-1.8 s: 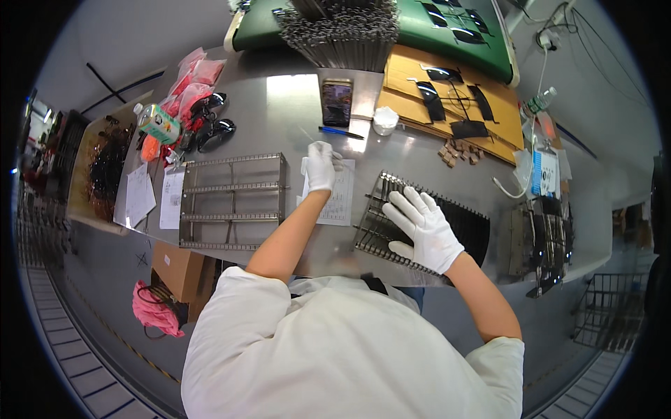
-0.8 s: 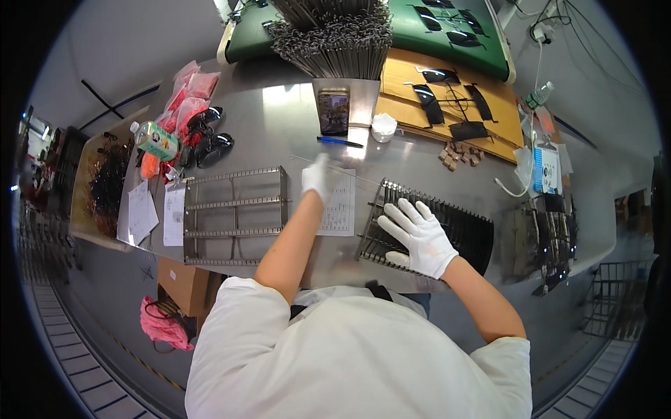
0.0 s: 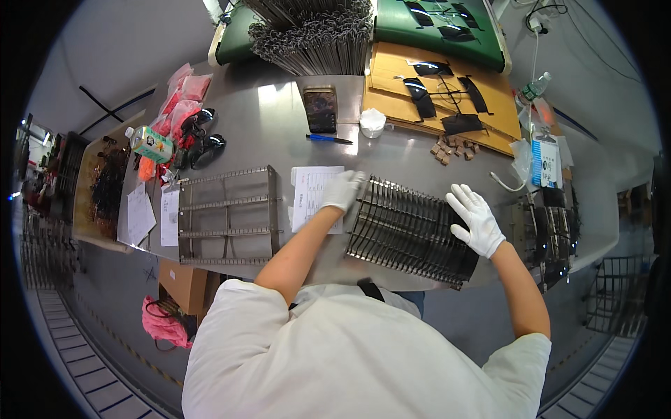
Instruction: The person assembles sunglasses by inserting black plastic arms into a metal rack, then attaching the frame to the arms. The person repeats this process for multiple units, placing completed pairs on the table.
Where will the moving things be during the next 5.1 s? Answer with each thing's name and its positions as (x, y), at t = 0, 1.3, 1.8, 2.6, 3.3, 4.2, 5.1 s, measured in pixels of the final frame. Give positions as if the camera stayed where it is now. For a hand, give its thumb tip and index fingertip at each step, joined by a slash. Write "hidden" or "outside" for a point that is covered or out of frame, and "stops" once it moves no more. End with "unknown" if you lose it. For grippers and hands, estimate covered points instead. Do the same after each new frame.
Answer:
metal rack filled with dark lenses: (412, 230) (425, 220) (427, 211) (430, 201) stops
thin metal rod: (404, 192) (434, 190) hidden hidden hidden hidden hidden
thin metal rod: hidden hidden hidden hidden (311, 153) (327, 158) (389, 203)
left hand: (361, 172)/(355, 184) (386, 177)/(385, 162) (293, 26)/(285, 23) outside (322, 149)/(325, 155) (334, 151)/(337, 155) (354, 171)/(357, 173)
right hand: (452, 228)/(451, 195) (405, 272)/(401, 240) (420, 240)/(405, 220) (417, 226)/(408, 200) (397, 207)/(385, 177) (394, 194)/(385, 165) (456, 250)/(457, 217)

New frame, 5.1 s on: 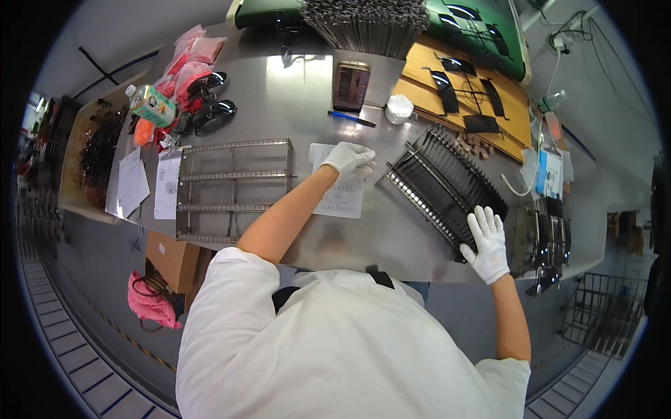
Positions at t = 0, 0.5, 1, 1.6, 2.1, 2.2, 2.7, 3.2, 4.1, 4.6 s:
metal rack filled with dark lenses: (446, 192) (444, 191) (444, 191) (464, 193) (458, 222) (453, 221) (425, 212) stops
thin metal rod: (404, 191) (419, 208) (423, 209) hidden hidden hidden hidden hidden hidden hidden
small brown clip: hidden hidden hidden hidden hidden hidden hidden hidden (472, 152) (454, 224)
left hand: (372, 155)/(374, 157) (376, 182)/(369, 174) (378, 180)/(372, 179) (399, 195)/(403, 167) (384, 251)/(378, 260) (382, 254)/(382, 270) (363, 244)/(347, 260) (378, 239)/(373, 241) (371, 234)/(367, 238) (394, 253)/(389, 251)
right hand: (466, 244)/(472, 213) (462, 240)/(468, 212) (468, 246)/(475, 220) (434, 258)/(431, 243) (488, 249)/(486, 206) (469, 237)/(468, 199) (472, 167)/(472, 166) (455, 161)/(462, 152) (472, 164)/(474, 159) (451, 225)/(457, 225)

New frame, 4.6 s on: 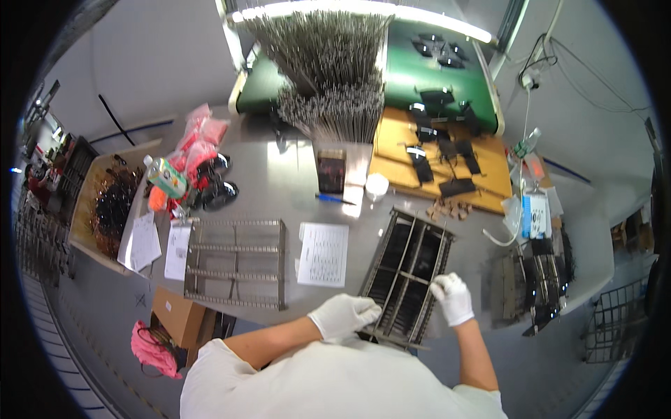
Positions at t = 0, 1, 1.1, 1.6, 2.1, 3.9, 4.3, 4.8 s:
metal rack filled with dark lenses: (407, 278) (408, 270) (408, 270) (390, 273) outside outside stops
left hand: (375, 314)/(373, 313) (375, 326)/(377, 321) (378, 324)/(379, 320) (315, 330)/(322, 317) unknown
right hand: (432, 286)/(438, 285) (426, 283)/(437, 275) (428, 279)/(438, 274) (470, 262)/(475, 250) (463, 265)/(461, 257) (423, 256)/(424, 248) (455, 173)/(454, 171) (451, 161)/(449, 149)

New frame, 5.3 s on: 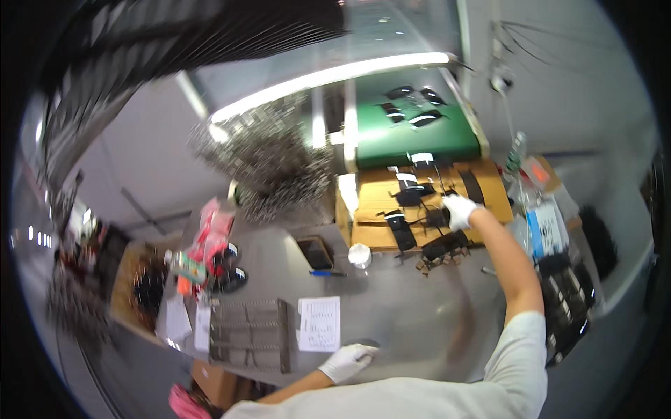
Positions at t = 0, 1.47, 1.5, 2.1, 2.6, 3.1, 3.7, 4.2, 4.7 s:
wire holders with four dark lenses: (432, 209) (565, 305) (562, 301) hidden hidden (543, 320) hidden hidden hidden
left hand: (372, 357)/(376, 350) (335, 327)/(342, 321) (338, 329)/(344, 322) (365, 368)/(365, 367) (368, 361)/(367, 359) (357, 374)/(349, 373) (258, 350)/(258, 351) (236, 344)/(233, 343) (232, 336)/(228, 335)
right hand: (454, 227)/(446, 208) (547, 317)/(563, 294) (545, 317)/(560, 294) (412, 349)/(411, 328) (408, 343)/(409, 327) (417, 336)/(416, 324) (281, 216)/(295, 196) (280, 216)/(297, 201) (292, 210)/(294, 200)

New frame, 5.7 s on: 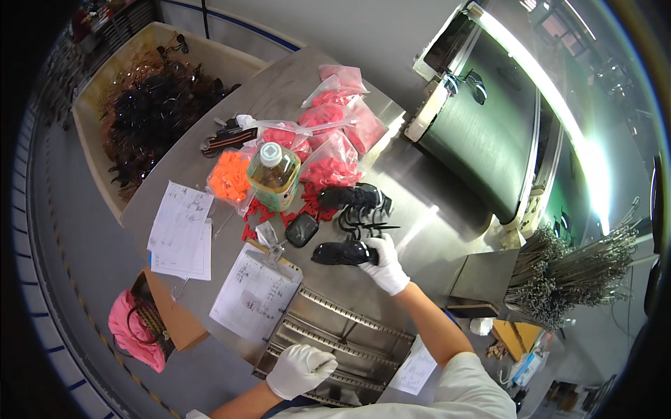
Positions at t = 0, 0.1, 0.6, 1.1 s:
left hand: (335, 364)/(330, 361) (332, 363)/(327, 359) (328, 364)/(326, 360) (325, 377)/(320, 374)
right hand: (359, 260)/(366, 239) (356, 263)/(362, 235) (446, 94)/(457, 87) (452, 77)/(459, 72)

